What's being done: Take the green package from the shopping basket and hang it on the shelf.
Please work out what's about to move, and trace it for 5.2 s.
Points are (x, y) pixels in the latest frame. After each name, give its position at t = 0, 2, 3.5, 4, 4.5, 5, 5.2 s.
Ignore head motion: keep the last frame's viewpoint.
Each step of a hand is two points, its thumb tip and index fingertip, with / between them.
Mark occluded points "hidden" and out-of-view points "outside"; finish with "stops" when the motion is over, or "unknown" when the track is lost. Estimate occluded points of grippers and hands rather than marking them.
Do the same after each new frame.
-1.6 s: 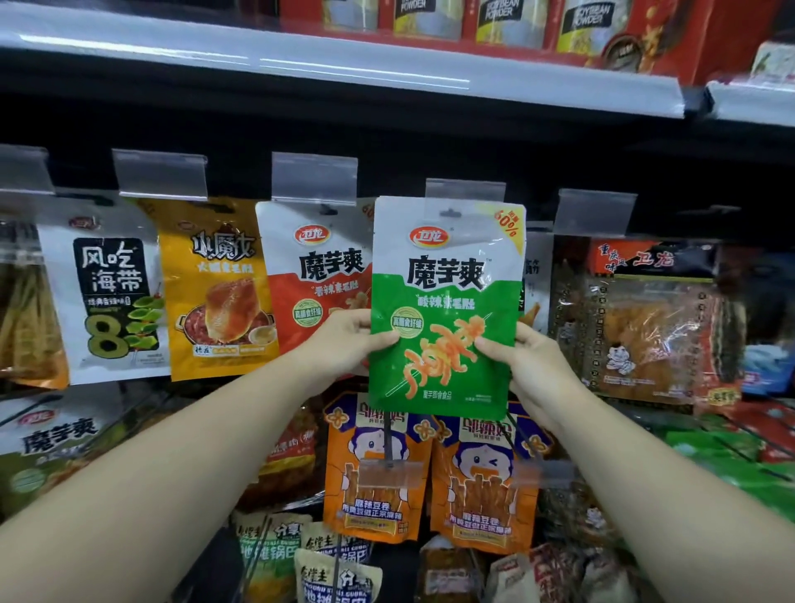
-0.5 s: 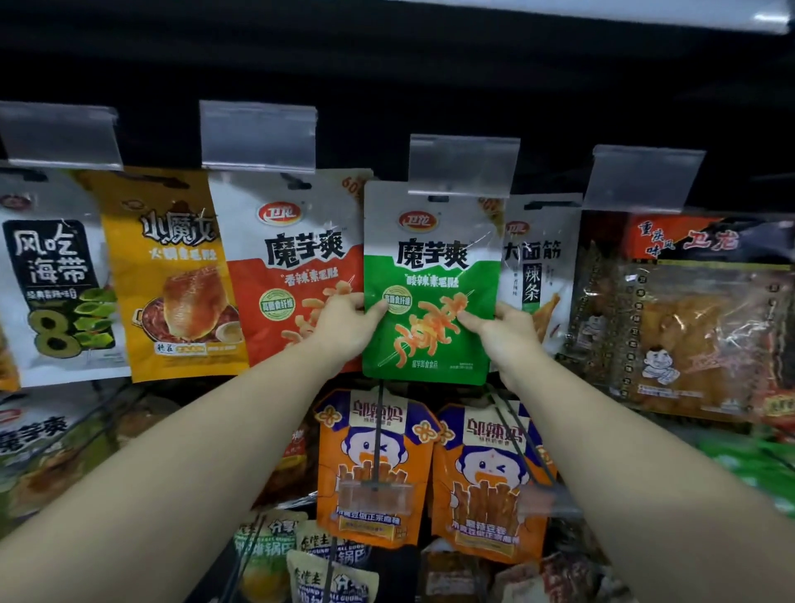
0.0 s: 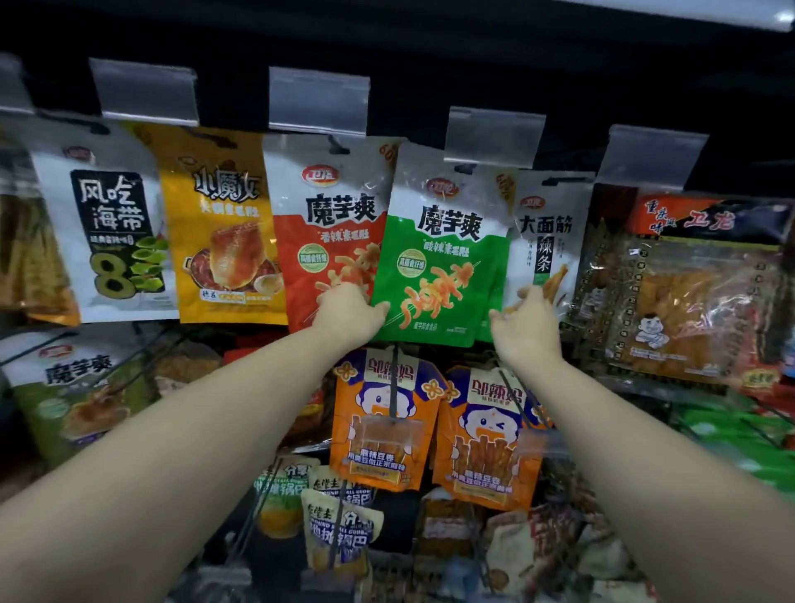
green konjac snack package: (441, 246) hidden hidden hidden (405, 255) stops
green konjac snack package: hidden outside outside outside (81, 472) (23, 351) (54, 341)
left hand: (387, 300)/(370, 322) outside outside outside (5, 509)/(31, 515) outside outside
right hand: (493, 306)/(516, 293) outside outside outside (110, 531)/(134, 509) (51, 433)/(95, 408) (82, 405)/(125, 384)

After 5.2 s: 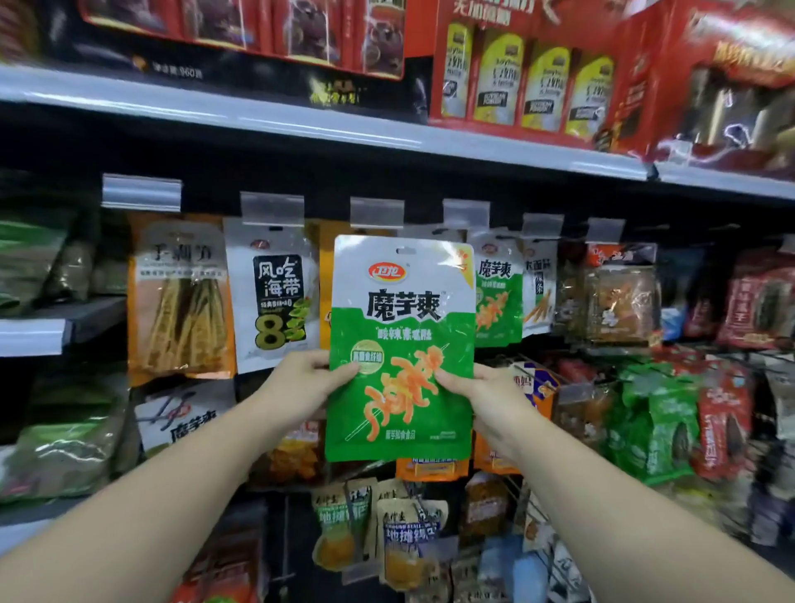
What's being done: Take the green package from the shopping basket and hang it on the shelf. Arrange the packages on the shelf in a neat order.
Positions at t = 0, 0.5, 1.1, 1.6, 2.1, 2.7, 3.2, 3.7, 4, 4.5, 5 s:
green konjac snack package: (401, 348) (488, 334) (531, 302) (515, 302) (498, 295) stops
left hand: (359, 362)/(367, 368) (459, 338)/(462, 345) (512, 311)/(511, 312) (500, 306)/(498, 310) (479, 303)/(476, 305) (467, 313)/(461, 330) (388, 299)/(382, 312) (204, 313)/(198, 305) (246, 303)/(233, 260) (283, 278)/(264, 242) (276, 279)/(256, 247)
right hand: (433, 375)/(431, 367) (513, 350)/(510, 350) (554, 317)/(549, 315) (535, 315)/(529, 313) (515, 306)/(515, 305) (506, 305)/(508, 306) (452, 302)/(467, 271) (293, 315)/(295, 289) (304, 310)/(299, 280) (283, 277)/(289, 235) (285, 282)/(292, 243)

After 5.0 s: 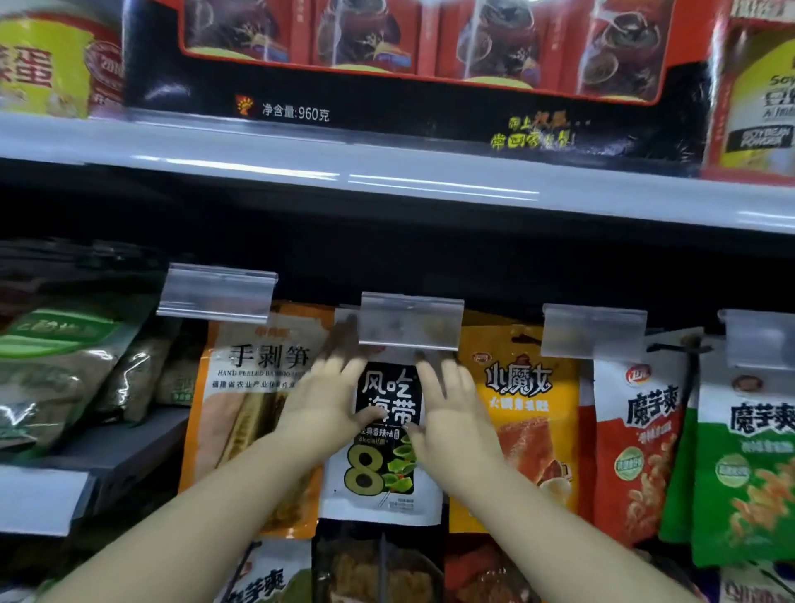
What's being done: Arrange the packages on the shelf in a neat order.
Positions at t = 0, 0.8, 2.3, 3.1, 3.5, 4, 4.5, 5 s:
yellow snack package: (522, 423) (522, 423) (497, 420) (519, 429) (495, 416) stops
red konjac snack package: (640, 435) (640, 435) (640, 435) (626, 437) (604, 433) (615, 435) (609, 441) (610, 431)
left hand: (388, 403)/(364, 350) (344, 419)/(350, 417) (504, 395)/(468, 375) (616, 404)/(568, 364) (573, 373)/(537, 361) (576, 375)/(538, 346) (619, 388)/(579, 373) (603, 425)/(559, 375)
right hand: (403, 414)/(417, 351) (398, 461)/(436, 406) (503, 410)/(521, 360) (631, 445)/(633, 389) (642, 427)/(656, 375) (632, 409)/(655, 355) (622, 413)/(616, 377) (647, 448)/(681, 387)

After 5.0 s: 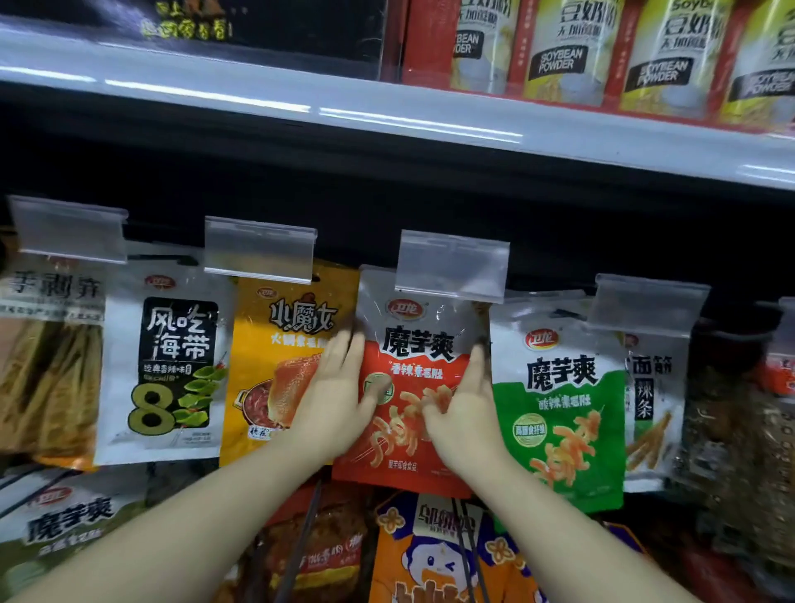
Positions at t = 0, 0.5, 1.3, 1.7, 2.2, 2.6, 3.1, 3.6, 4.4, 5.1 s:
green konjac snack package: (559, 400) (559, 400) (559, 400) (544, 402) (529, 412) (532, 410) (534, 409) (526, 405) (531, 403) (537, 405)
left hand: (386, 370)/(359, 319) (369, 466)/(348, 385) (352, 484)/(386, 408) (482, 406)/(474, 334) (556, 327)/(528, 331) (530, 314)/(524, 321) (521, 304)/(518, 304) (518, 347)/(485, 295) (478, 412)/(441, 349) (421, 456)/(414, 369)
right hand: (426, 394)/(478, 337) (421, 430)/(477, 359) (396, 468)/(396, 396) (575, 399)/(604, 350) (577, 332)/(590, 330) (618, 329)/(613, 335) (623, 327)/(608, 306) (600, 350)/(622, 346) (584, 388)/(602, 367) (563, 389)/(615, 358)

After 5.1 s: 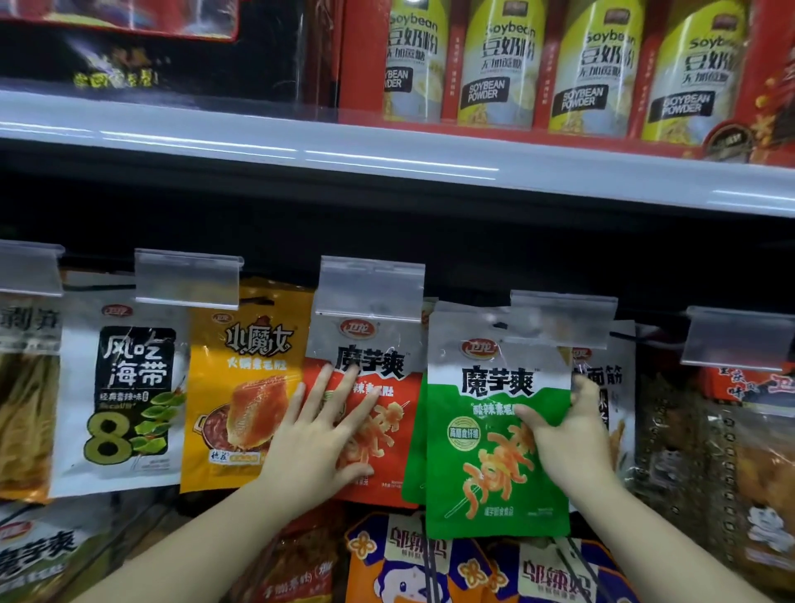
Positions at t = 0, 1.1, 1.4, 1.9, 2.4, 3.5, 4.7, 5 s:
green konjac snack package: (497, 420) (485, 429) (501, 425) (480, 419) (496, 415) (480, 413) stops
left hand: (377, 477)/(371, 388) (370, 476)/(326, 378) (371, 474)/(322, 375) (432, 450)/(432, 373) (448, 434)/(434, 401) (592, 485)/(585, 415) (566, 490)/(578, 418) (562, 497)/(568, 428)
right hand: (516, 404)/(567, 371) (382, 330)/(399, 329) (395, 333)/(411, 328) (453, 420)/(468, 371) (518, 428)/(559, 394) (601, 427)/(640, 392) (586, 458)/(595, 384) (570, 463)/(579, 393)

